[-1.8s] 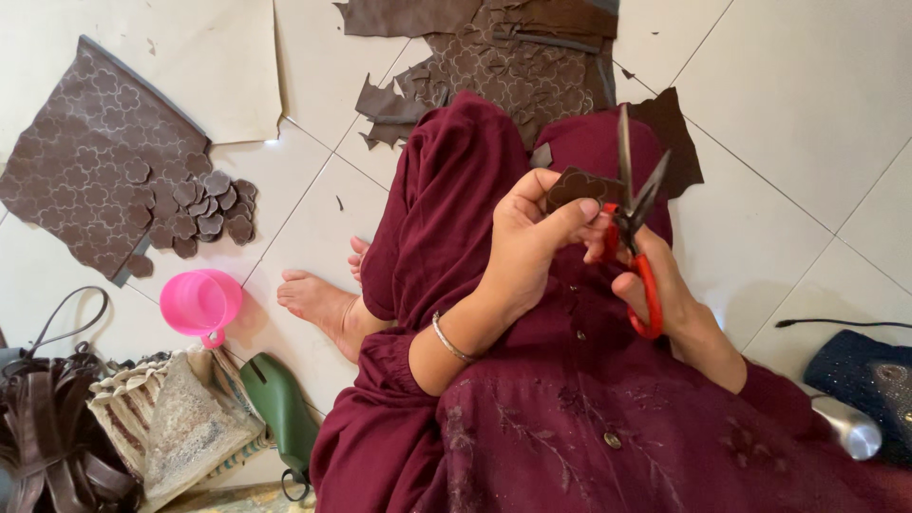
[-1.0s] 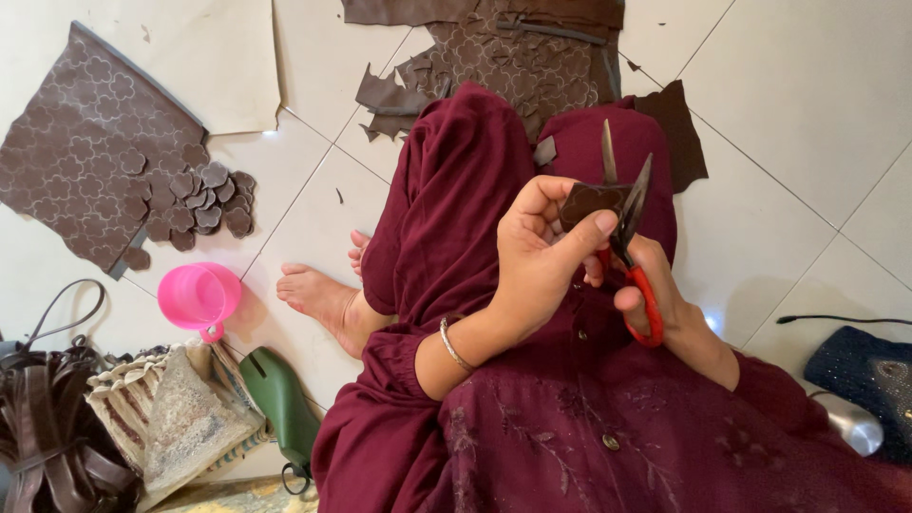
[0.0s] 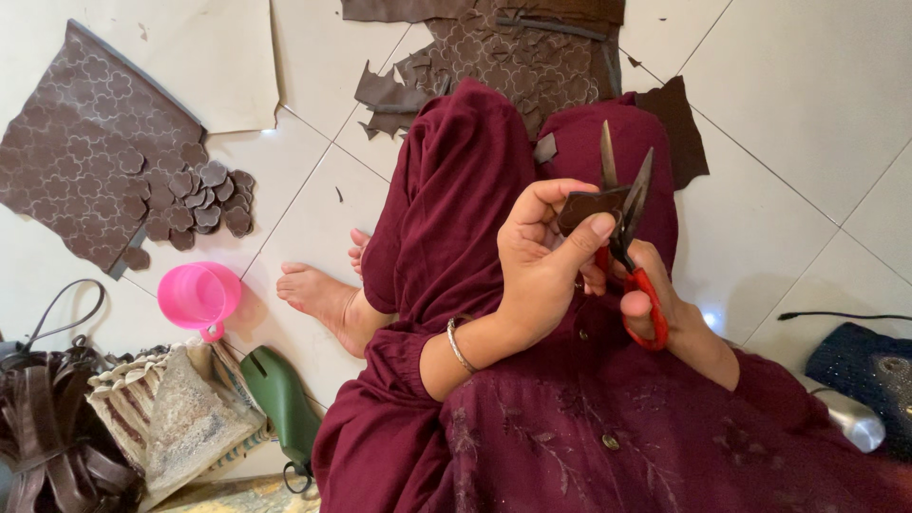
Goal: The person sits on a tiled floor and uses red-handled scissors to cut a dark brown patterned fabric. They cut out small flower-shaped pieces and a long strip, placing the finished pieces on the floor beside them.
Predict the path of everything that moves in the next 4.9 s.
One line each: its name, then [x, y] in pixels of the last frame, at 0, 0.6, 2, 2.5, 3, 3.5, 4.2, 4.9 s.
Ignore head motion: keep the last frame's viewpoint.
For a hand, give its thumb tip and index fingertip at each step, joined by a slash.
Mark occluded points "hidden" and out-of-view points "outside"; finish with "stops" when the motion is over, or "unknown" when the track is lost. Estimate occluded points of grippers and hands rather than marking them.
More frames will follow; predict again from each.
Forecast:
red-handled scissors: [620, 248] [624, 246] [626, 250] [635, 247] [657, 228] [635, 248] [635, 257] [638, 250]
small brown flower-shaped fabric piece: [589, 208] [586, 210] [583, 212] [577, 204] [574, 198] [587, 221] [583, 241] [581, 224]
left hand: [601, 218]/[589, 193] [598, 220]/[586, 193] [598, 227]/[589, 195] [590, 222]/[581, 190] [586, 220]/[588, 202] [588, 228]/[575, 236] [587, 246]/[587, 247] [589, 232]/[580, 228]
right hand: [645, 308]/[594, 275] [647, 305]/[598, 248] [652, 308]/[603, 278] [664, 304]/[629, 280] [701, 292]/[616, 246] [684, 310]/[609, 270] [692, 325]/[612, 284] [686, 307]/[615, 278]

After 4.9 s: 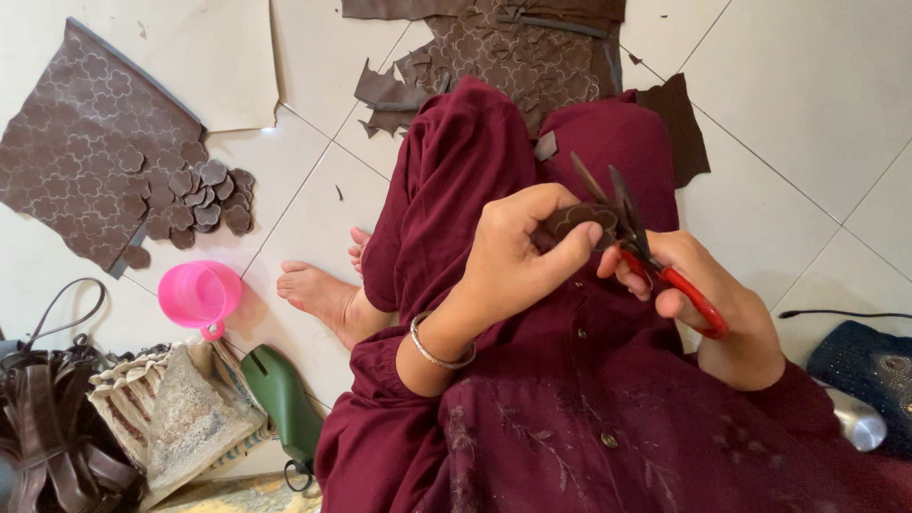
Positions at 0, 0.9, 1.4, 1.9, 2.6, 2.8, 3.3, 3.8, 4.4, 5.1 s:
red-handled scissors: [638, 248] [628, 247] [634, 244] [631, 245] [640, 230] [633, 238] [633, 244] [638, 245] [630, 243] [644, 230]
small brown flower-shaped fabric piece: [581, 222] [576, 209] [572, 205] [568, 203] [570, 200] [576, 211] [578, 219] [570, 208] [571, 202] [561, 197]
left hand: [590, 231]/[581, 226] [597, 217]/[584, 223] [592, 217]/[579, 220] [589, 216]/[573, 223] [578, 208]/[581, 202] [582, 214]/[577, 216] [592, 221]/[589, 212] [590, 217]/[571, 218] [592, 210]/[579, 209] [580, 209]/[581, 194]
right hand: [687, 306]/[615, 277] [668, 301]/[605, 268] [680, 306]/[639, 277] [674, 309]/[626, 279] [665, 293]/[605, 241] [659, 305]/[606, 253] [678, 313]/[612, 270] [679, 307]/[630, 278] [664, 296]/[622, 281] [662, 292]/[609, 240]

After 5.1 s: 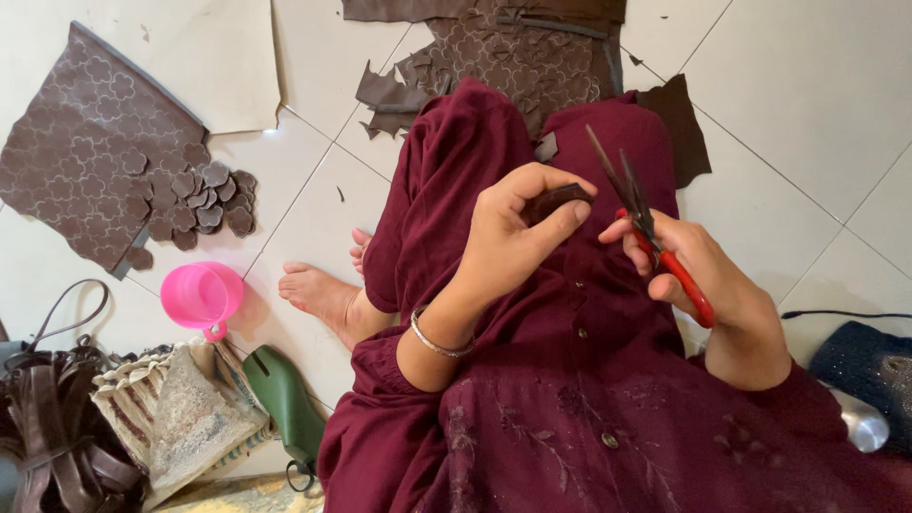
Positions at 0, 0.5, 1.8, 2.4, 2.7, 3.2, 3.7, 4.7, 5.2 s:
red-handled scissors: [644, 231] [630, 238] [629, 243] [655, 183] [630, 182] [639, 177] [637, 172] [635, 185] [633, 186]
small brown flower-shaped fabric piece: [561, 198] [569, 197] [566, 211] [519, 140] [496, 118] [229, 110] hidden hidden hidden
left hand: [581, 210]/[581, 195] [584, 210]/[572, 172] [584, 222]/[563, 177] [511, 139]/[518, 122] [483, 128]/[489, 114] [222, 95]/[218, 97] [517, 68]/[511, 17] [529, 47]/[520, 38] [458, 26]/[439, 12]
right hand: [662, 292]/[610, 241] [654, 302]/[599, 246] [670, 299]/[631, 281] [649, 209]/[639, 228] [624, 201]/[622, 226] [666, 161]/[624, 213] [660, 154]/[619, 208] [645, 178]/[621, 224] [640, 185]/[621, 226]

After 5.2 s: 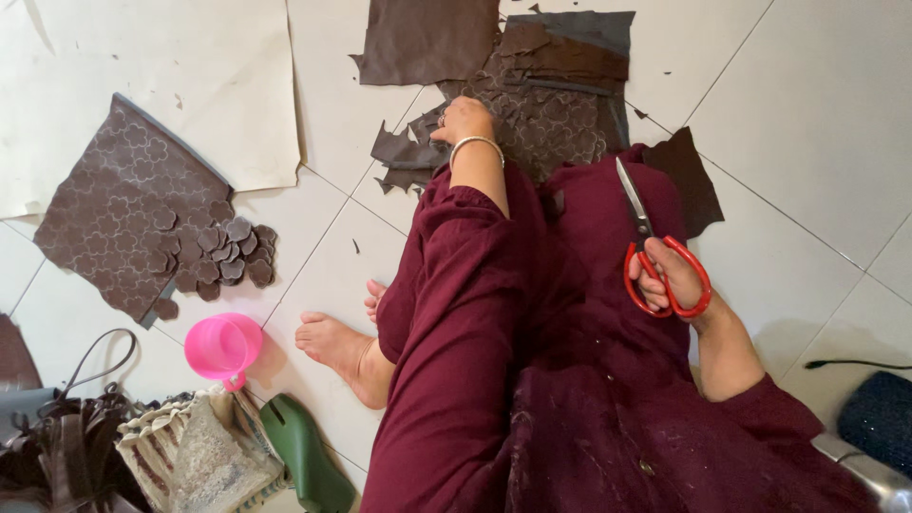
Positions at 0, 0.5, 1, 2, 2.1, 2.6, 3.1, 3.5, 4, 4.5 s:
red-handled scissors: [644, 234] [644, 231] [646, 228] [688, 160] [672, 156] [709, 130] [859, 171] [782, 153] [718, 172] [699, 179]
brown flower-patterned fabric sheet: [539, 125] [562, 96] [574, 81] [599, 127] [597, 153] [621, 151] [660, 129] [655, 115] [546, 101] [590, 110]
left hand: [468, 87]/[450, 74] [516, 58]/[517, 40] [517, 82]/[538, 44] [537, 143]/[502, 59] [539, 148]/[518, 68] [632, 186]/[661, 216] [494, 152]/[596, 135] [598, 177]/[601, 124] [534, 128]/[515, 99] [563, 134]/[560, 108]
right hand: [651, 233]/[633, 272] [648, 231]/[633, 271] [637, 234]/[627, 263] [657, 179]/[677, 166] [651, 172]/[674, 170] [678, 153]/[698, 151] [793, 185]/[820, 190] [745, 172]/[768, 175] [682, 180]/[710, 187] [674, 187]/[664, 190]

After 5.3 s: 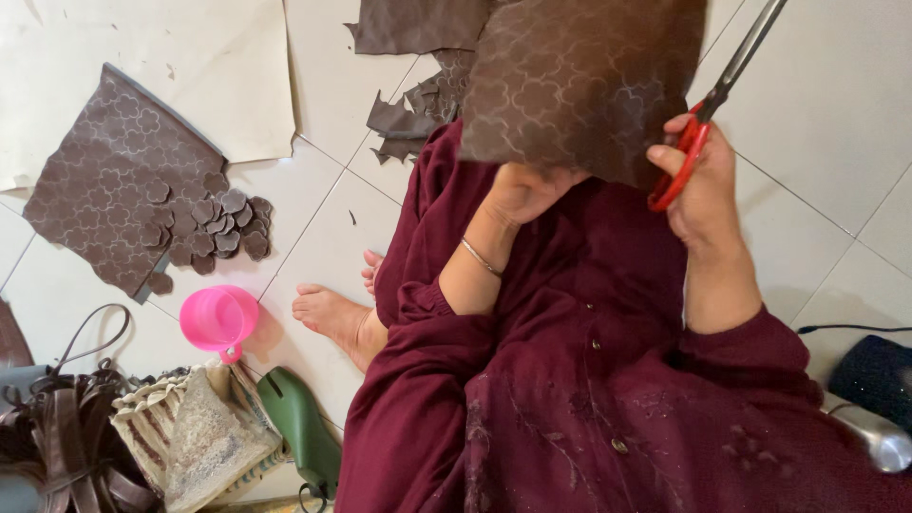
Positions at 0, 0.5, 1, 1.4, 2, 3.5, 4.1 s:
red-handled scissors: [708, 108] [786, 121] [874, 133] [853, 132] [646, 246] [634, 231] [636, 232]
brown flower-patterned fabric sheet: [584, 83] [633, 130] [658, 96] [657, 93] [595, 76] [618, 113] [612, 115]
left hand: [544, 132]/[594, 110] [479, 116]/[573, 98] [581, 162]/[601, 119] [591, 135]/[600, 120] [565, 111]/[571, 108] [604, 174]/[586, 109] [604, 177]/[586, 112]
right hand: [653, 154]/[672, 128] [752, 168]/[766, 139] [804, 140]/[837, 130] [801, 131]/[828, 126] [629, 263]/[626, 258] [633, 244]/[610, 256] [637, 243]/[630, 269]

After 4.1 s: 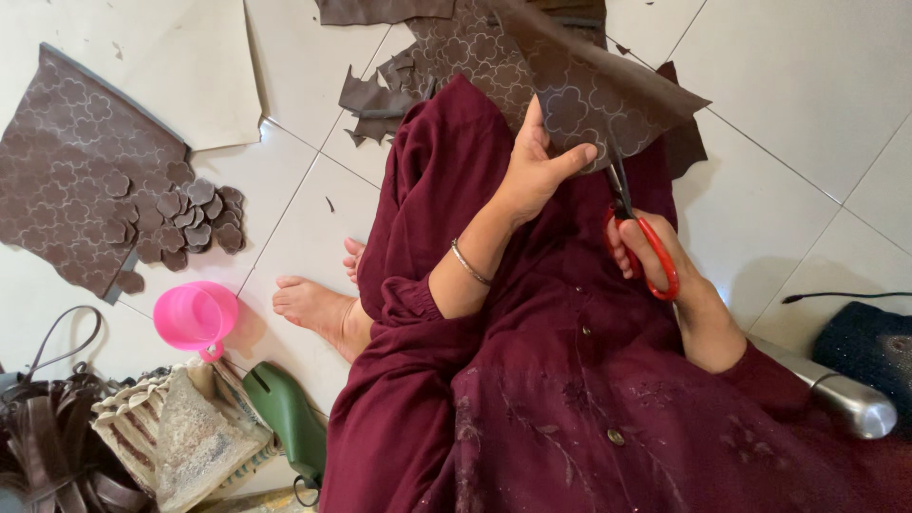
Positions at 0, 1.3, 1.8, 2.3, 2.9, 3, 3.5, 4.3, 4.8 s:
brown flower-patterned fabric sheet: [598, 86] [599, 90] [608, 98] [615, 102] [601, 126] [597, 111] [600, 98] [601, 96] [601, 105]
left hand: [591, 153]/[571, 83] [599, 157]/[577, 84] [600, 162]/[582, 86] [602, 171]/[586, 89] [568, 138]/[569, 86] [565, 146]/[563, 89] [575, 154]/[572, 100] [578, 162]/[577, 106] [576, 171]/[582, 119]

